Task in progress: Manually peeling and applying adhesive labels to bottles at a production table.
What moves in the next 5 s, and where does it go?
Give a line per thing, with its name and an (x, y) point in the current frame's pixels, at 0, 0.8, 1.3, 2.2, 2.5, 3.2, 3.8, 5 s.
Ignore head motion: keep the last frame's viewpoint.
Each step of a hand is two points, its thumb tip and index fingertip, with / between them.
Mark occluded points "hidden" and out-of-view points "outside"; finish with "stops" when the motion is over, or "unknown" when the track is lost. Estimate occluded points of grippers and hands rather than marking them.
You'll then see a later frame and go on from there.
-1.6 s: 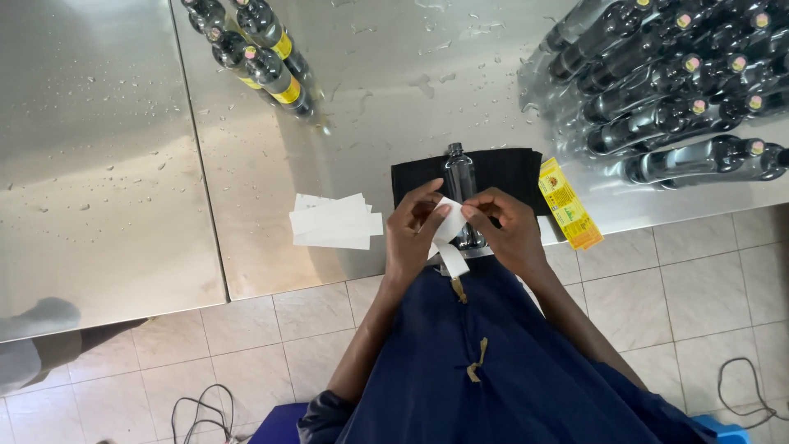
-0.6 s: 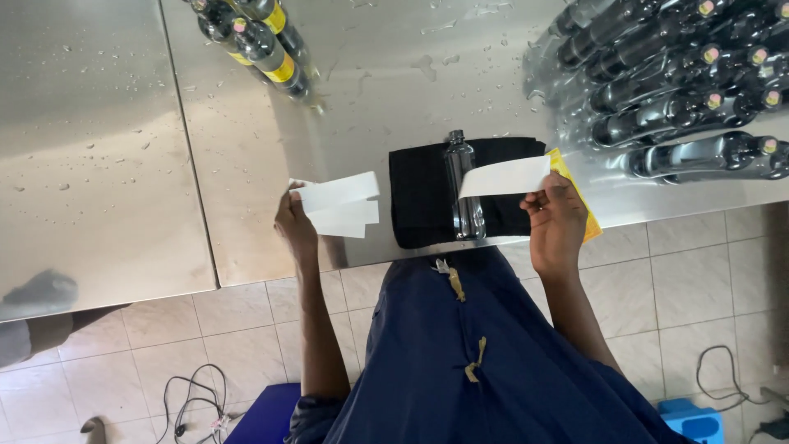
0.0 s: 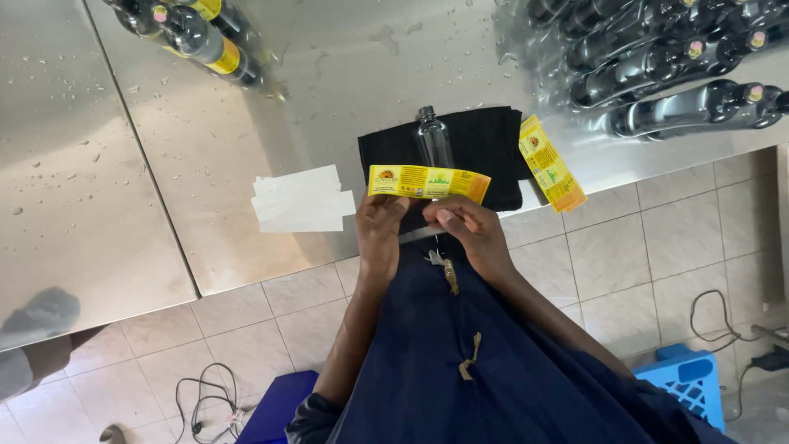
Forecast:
clear plastic bottle: (435, 160) (435, 160) (435, 160) (435, 160) (435, 160) (435, 160) (435, 160) (408, 182)
yellow adhesive label: (428, 183) (444, 166) (441, 165) (440, 167) (440, 168) (440, 168) (439, 169) (433, 209)
left hand: (405, 200)/(391, 178) (421, 168)/(416, 174) (418, 167)/(412, 171) (416, 169)/(412, 173) (417, 170)/(412, 175) (417, 170)/(411, 176) (422, 169)/(416, 175) (391, 193)/(393, 174)
right hand: (441, 213)/(428, 208) (456, 164)/(461, 164) (453, 162)/(461, 157) (454, 167)/(459, 159) (453, 167)/(459, 160) (453, 168)/(460, 161) (447, 168)/(454, 167) (410, 227)/(424, 182)

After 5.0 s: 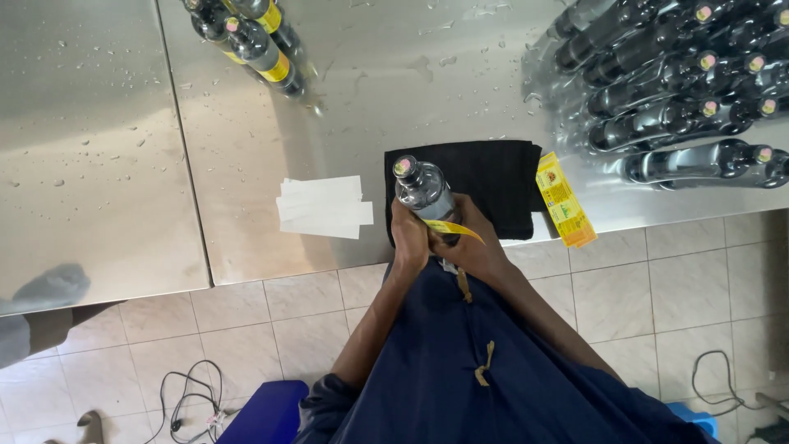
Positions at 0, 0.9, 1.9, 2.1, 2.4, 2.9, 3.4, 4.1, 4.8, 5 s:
clear plastic bottle: (428, 199) (401, 191) (398, 216) (388, 215) (269, 126) (243, 76) (256, 50) (259, 57) stops
yellow adhesive label: (449, 227) (423, 191) (430, 223) (405, 221) (290, 137) (257, 88) (270, 64) stops
clear plastic bottle: (602, 36) (602, 36) (602, 36) (602, 36) (602, 36) (602, 36) (585, 55) (454, 186) stops
left hand: (409, 208)/(413, 190) (404, 173)/(362, 161) (437, 215)/(395, 183) (405, 208)/(366, 176) (287, 111)/(240, 97) (276, 87)/(236, 76) (302, 55)/(220, 58) (434, 192)/(429, 176) (431, 193)/(432, 175) (427, 196)/(429, 177)
right hand: (426, 240)/(444, 199) (439, 234)/(437, 214) (420, 233)/(415, 191) (427, 236)/(425, 202) (497, 223)/(506, 198) (604, 33)/outside (569, 59)/(632, 4) (431, 162)/(456, 125) (447, 193)/(464, 172) (450, 196)/(465, 174)

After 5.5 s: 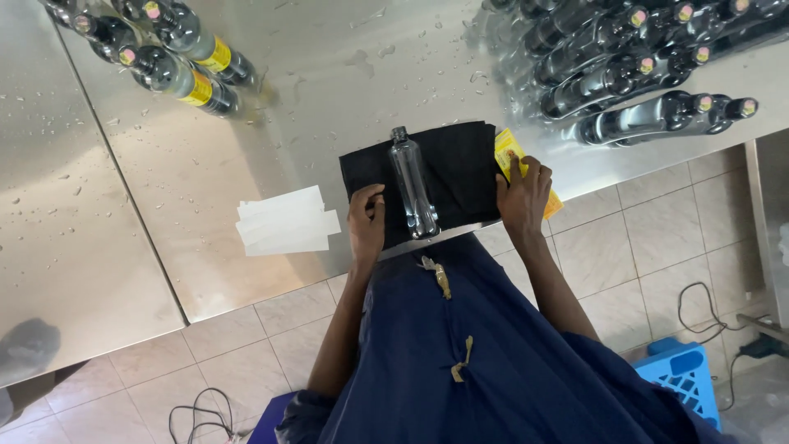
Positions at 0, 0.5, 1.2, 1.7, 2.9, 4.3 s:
yellow adhesive label: (518, 166) (470, 198) (437, 211) (415, 224) (417, 195) (418, 203)
white label backing strip: hidden (470, 198) (435, 210) (417, 223) (330, 210) (279, 205)
left hand: (378, 201)/(382, 186) (438, 197)/(430, 171) (423, 213)/(417, 197) (404, 199)/(383, 173) (283, 218)/(293, 209) (394, 205)/(391, 208)
right hand: (497, 173)/(513, 159) (483, 189)/(485, 165) (450, 194)/(450, 197) (444, 203)/(445, 184) (468, 188)/(468, 184) (424, 200)/(433, 202)

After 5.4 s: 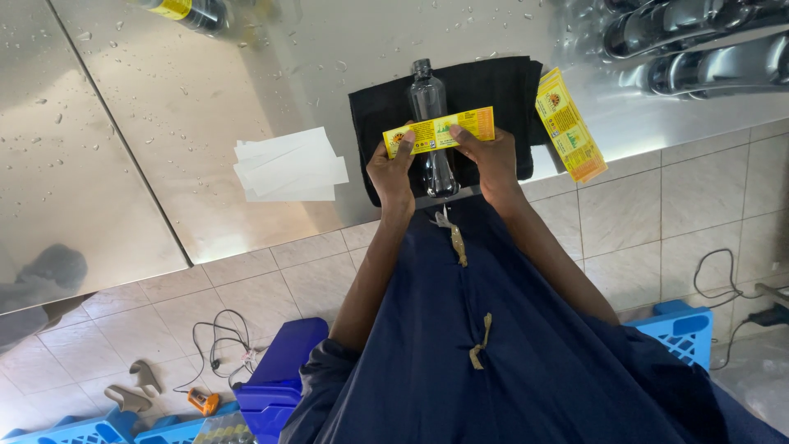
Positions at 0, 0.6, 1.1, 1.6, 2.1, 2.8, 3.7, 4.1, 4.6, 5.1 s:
clear plastic bottle: (432, 128) (432, 128) (432, 128) (432, 128) (432, 128) (431, 133) (462, 109) (414, 148) (396, 150) (362, 166)
yellow adhesive label: (439, 132) (438, 134) (438, 134) (438, 133) (435, 134) (433, 137) (457, 147) (447, 194) (427, 152) (397, 142)
left hand: (413, 133)/(407, 137) (412, 135)/(406, 139) (411, 134)/(407, 138) (415, 135)/(410, 143) (428, 125)/(408, 135) (421, 130)/(404, 133) (433, 162)/(433, 144) (399, 162)/(417, 137) (335, 143)/(377, 89) (368, 133)/(316, 120)
right hand: (450, 130)/(460, 125) (449, 133)/(459, 127) (449, 132)/(458, 128) (446, 131)/(456, 129) (441, 140)/(457, 135) (429, 175)/(464, 136) (429, 166)/(465, 132) (418, 184)/(454, 137) (405, 225)/(421, 171) (421, 200)/(412, 181)

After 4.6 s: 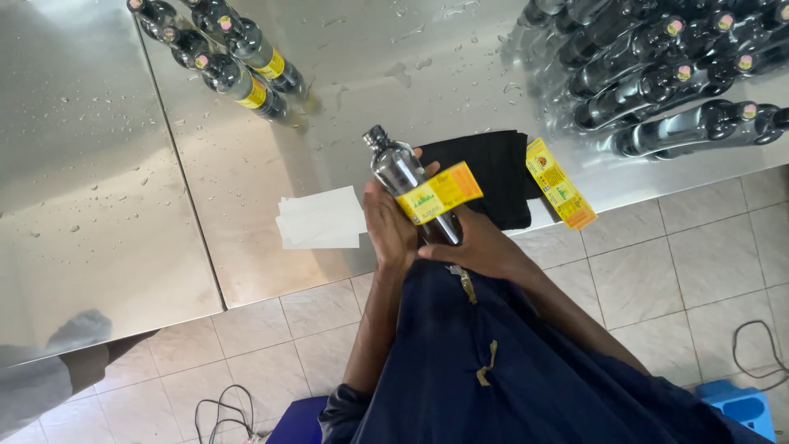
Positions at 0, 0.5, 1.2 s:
clear plastic bottle: (413, 187) (389, 197) (393, 225)
yellow adhesive label: (438, 194) (414, 185) (423, 227)
left hand: (366, 185)/(399, 148) (392, 176)/(352, 171) (414, 222)/(374, 196)
right hand: (421, 254)/(433, 214) (434, 232)/(426, 214) (403, 249)/(410, 196)

